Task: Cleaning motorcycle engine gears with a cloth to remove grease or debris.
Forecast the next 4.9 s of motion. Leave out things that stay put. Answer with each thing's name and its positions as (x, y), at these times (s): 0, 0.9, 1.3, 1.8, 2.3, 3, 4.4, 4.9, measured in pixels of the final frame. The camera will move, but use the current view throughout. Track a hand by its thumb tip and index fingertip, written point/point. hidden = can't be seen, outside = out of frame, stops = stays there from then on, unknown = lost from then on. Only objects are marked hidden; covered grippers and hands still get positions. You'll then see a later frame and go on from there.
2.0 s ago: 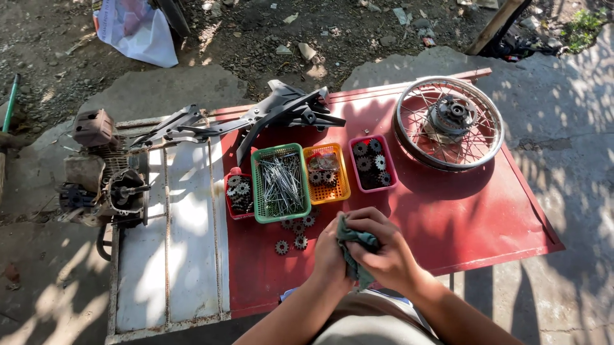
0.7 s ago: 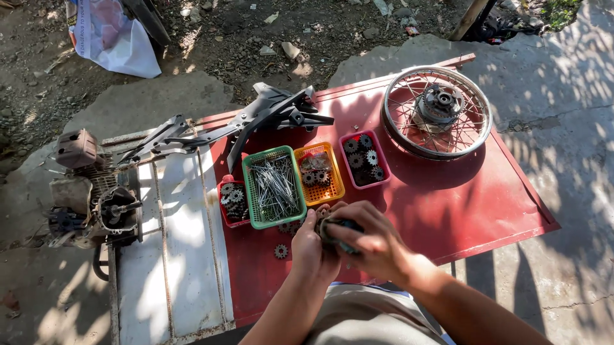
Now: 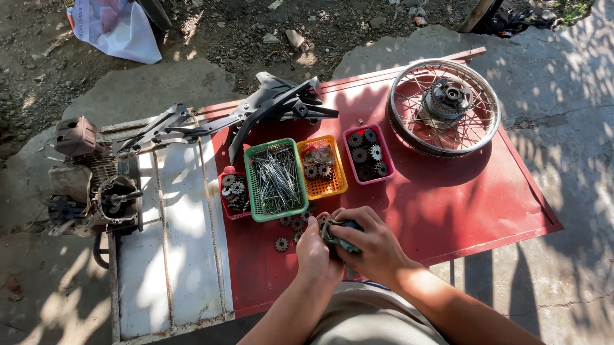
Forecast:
teal cleaning cloth: (345, 237) (362, 238) (351, 238) (331, 204) (318, 201) (310, 263) (344, 219) (349, 209)
small metal sprocket gear: (327, 228) (330, 220) (334, 200) (320, 167) (311, 159) (323, 150) stops
small metal sprocket gear: (298, 238) (298, 238) (298, 238) (298, 238) (298, 238) (292, 255) (333, 192) (332, 172)
left hand: (309, 219)/(324, 215) (330, 221)/(331, 213) (335, 227)/(335, 219) (319, 198)/(318, 191) (306, 199)/(308, 192) (299, 257)/(292, 261) (319, 197)/(340, 196) (303, 163)/(332, 159)
right hand: (336, 249)/(331, 232) (356, 228)/(352, 220) (346, 227)/(339, 228) (324, 194)/(325, 198) (311, 194)/(317, 190) (300, 254)/(303, 249) (340, 213)/(331, 198) (338, 210)/(330, 194)

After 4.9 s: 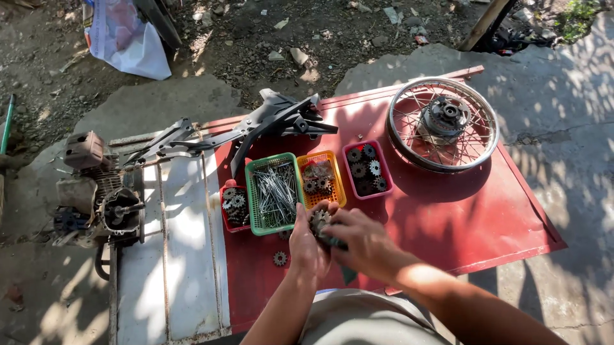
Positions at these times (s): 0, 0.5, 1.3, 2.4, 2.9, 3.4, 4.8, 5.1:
teal cleaning cloth: (340, 251) (346, 222) (345, 243) (365, 234) (357, 248) (344, 255) (337, 252) (340, 250)
small metal sprocket gear: (319, 221) (324, 223) (329, 219) (338, 229) (332, 233) (330, 228) (319, 231) (322, 228)
left hand: (296, 203)/(325, 200) (304, 203)/(326, 203) (322, 211)/(337, 197) (324, 213)/(344, 206) (316, 212)/(341, 209) (315, 213)/(344, 211) (308, 210)/(336, 209) (310, 212)/(336, 211)
right hand: (329, 252)/(321, 235) (344, 217)/(339, 201) (342, 243)/(334, 222) (359, 221)/(357, 203) (348, 236)/(343, 221) (335, 251)/(328, 233) (326, 242)/(322, 230) (331, 240)/(327, 226)

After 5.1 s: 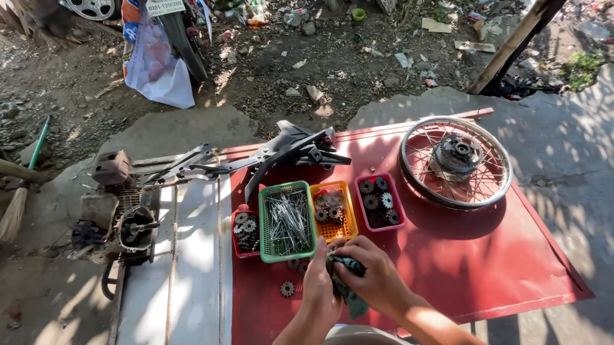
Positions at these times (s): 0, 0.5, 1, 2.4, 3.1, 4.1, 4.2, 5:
teal cleaning cloth: (349, 281) (340, 280) (337, 289) (340, 275) (341, 273) (338, 276) (346, 275) (340, 277)
left hand: (319, 242)/(344, 242) (312, 244)/(332, 242) (313, 247)/(331, 250) (307, 232)/(334, 230) (315, 240)/(336, 232) (307, 234)/(334, 227) (302, 234)/(328, 226) (311, 240)/(335, 230)
right hand: (340, 270)/(336, 256) (336, 285)/(327, 257) (334, 291)/(322, 264) (334, 275)/(326, 255) (337, 272)/(328, 248) (330, 283)/(321, 258) (340, 275)/(335, 256) (339, 269)/(331, 249)

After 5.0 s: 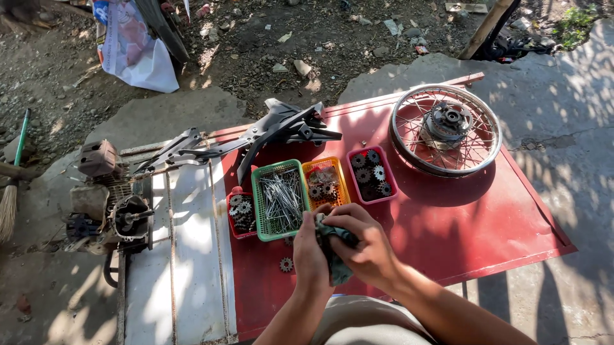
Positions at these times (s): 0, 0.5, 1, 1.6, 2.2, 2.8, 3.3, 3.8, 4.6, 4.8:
teal cleaning cloth: (336, 251) (341, 240) (335, 261) (344, 237) (347, 255) (349, 252) (344, 245) (345, 247) (341, 245) (341, 250)
small metal sprocket gear: (321, 221) (324, 224) (316, 227) (321, 227) (324, 230) (318, 235) (321, 232) (328, 236) (319, 226) (316, 228)
left hand: (305, 216)/(330, 205) (306, 212)/(335, 204) (295, 213)/(332, 205) (297, 228)/(337, 223) (298, 234)/(333, 223) (291, 211)/(326, 211) (303, 212)/(334, 209) (324, 221)/(340, 211) (302, 209)/(329, 200) (304, 210)/(325, 199)
right hand: (335, 243)/(325, 224) (336, 236)/(329, 218) (328, 265)/(316, 244) (342, 244)/(327, 222) (341, 257)/(325, 239) (341, 251)/(329, 235) (338, 245)/(328, 226) (343, 239)/(332, 225) (336, 237)/(329, 221) (332, 251)/(320, 233)

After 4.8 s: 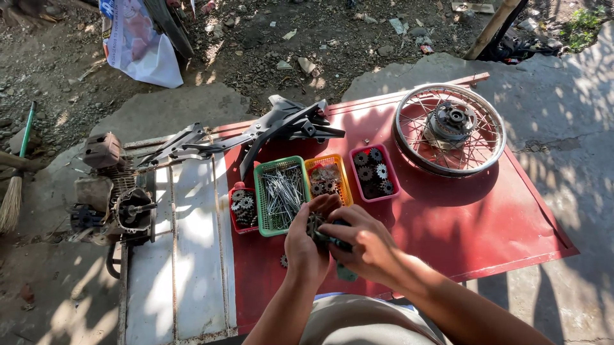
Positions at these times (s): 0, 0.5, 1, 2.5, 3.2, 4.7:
small metal sprocket gear: (316, 225) (321, 221) (326, 212) (328, 215) stops
left hand: (304, 207)/(326, 197) (311, 206)/(320, 212) (309, 206)/(327, 202) (304, 210)/(334, 197) stops
right hand: (332, 249)/(319, 231) (341, 226)/(324, 222) (329, 246)/(321, 224) (336, 242)/(325, 219) (335, 247)/(324, 227) (331, 239)/(328, 224)

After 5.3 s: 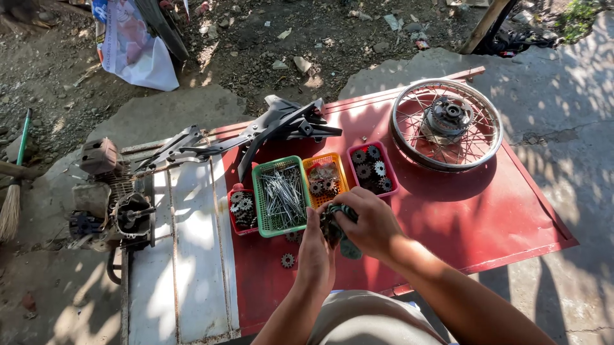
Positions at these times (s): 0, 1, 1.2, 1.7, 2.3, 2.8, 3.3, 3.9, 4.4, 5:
teal cleaning cloth: (342, 230) (348, 252) (357, 239) (340, 245) (338, 241) (338, 242) (339, 254) (340, 263) (337, 248) (336, 257)
left hand: (308, 213)/(338, 200) (314, 219)/(323, 208) (305, 215)/(318, 206) (312, 209)/(340, 199) (313, 212)/(338, 205) (315, 211)/(337, 203) (312, 211)/(334, 203) (316, 211)/(342, 204) (303, 210)/(335, 203) (304, 204)/(335, 199)
right hand: (340, 215)/(336, 205) (341, 241)/(337, 230) (351, 226)/(340, 212) (335, 237)/(330, 220) (333, 236)/(324, 217) (333, 234)/(327, 221) (331, 246)/(322, 230) (329, 257)/(320, 240) (332, 241)/(322, 221) (327, 248)/(318, 229)

